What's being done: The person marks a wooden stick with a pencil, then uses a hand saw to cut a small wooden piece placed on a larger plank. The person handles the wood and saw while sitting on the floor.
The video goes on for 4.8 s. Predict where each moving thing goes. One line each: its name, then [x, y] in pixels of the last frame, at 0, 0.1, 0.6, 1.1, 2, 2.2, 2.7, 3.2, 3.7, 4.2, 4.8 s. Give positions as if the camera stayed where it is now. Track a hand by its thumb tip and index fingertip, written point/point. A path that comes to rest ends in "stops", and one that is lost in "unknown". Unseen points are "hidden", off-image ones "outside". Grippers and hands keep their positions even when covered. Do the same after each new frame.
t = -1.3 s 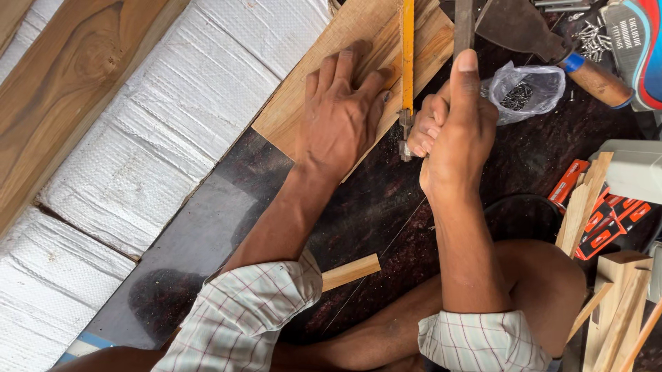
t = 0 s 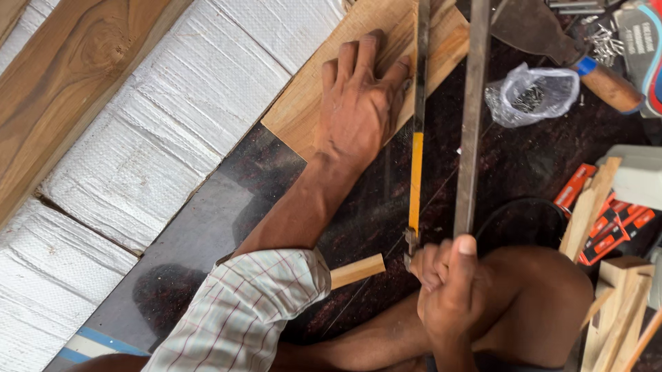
hacksaw with yellow blade: [473, 119] [476, 107] [479, 96] [473, 83] [481, 28] [482, 62] [486, 41] [486, 14] [484, 21] [484, 12] [480, 6]
left hand: [399, 81]/[404, 57] [397, 83]/[404, 58] [402, 98]/[410, 73] [404, 76]/[406, 61] [407, 77]/[409, 64] [406, 77]/[413, 62] [407, 77]/[413, 61] [405, 82]/[407, 62] [402, 78]/[404, 63] [404, 76]/[405, 59] [400, 80]/[406, 59]
right hand: [473, 220]/[454, 266] [476, 204]/[457, 250] [479, 190]/[457, 240] [474, 191]/[456, 237] [494, 65]/[476, 128] [487, 144]/[468, 204] [501, 74]/[475, 140] [495, 67]/[469, 127] [487, 88]/[469, 149] [492, 70]/[467, 135] [493, 36]/[471, 109]

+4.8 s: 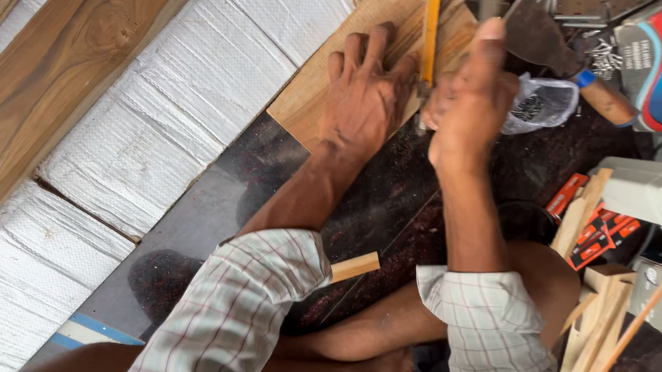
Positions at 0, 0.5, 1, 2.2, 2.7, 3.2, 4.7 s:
hacksaw with yellow blade: [489, 10] [489, 41] [485, 82] [480, 46] [485, 120] [490, 85] [485, 139]
left hand: [405, 78]/[412, 58] [408, 80]/[418, 56] [404, 75]/[415, 57] [405, 75]/[421, 51] [404, 91]/[415, 79] [400, 85]/[416, 64] [407, 89]/[421, 71]
right hand: [499, 40]/[474, 110] [499, 94]/[470, 157] [487, 149]/[463, 203] [489, 99]/[465, 162] [477, 217]/[453, 263] [482, 186]/[456, 233] [478, 219]/[453, 265]

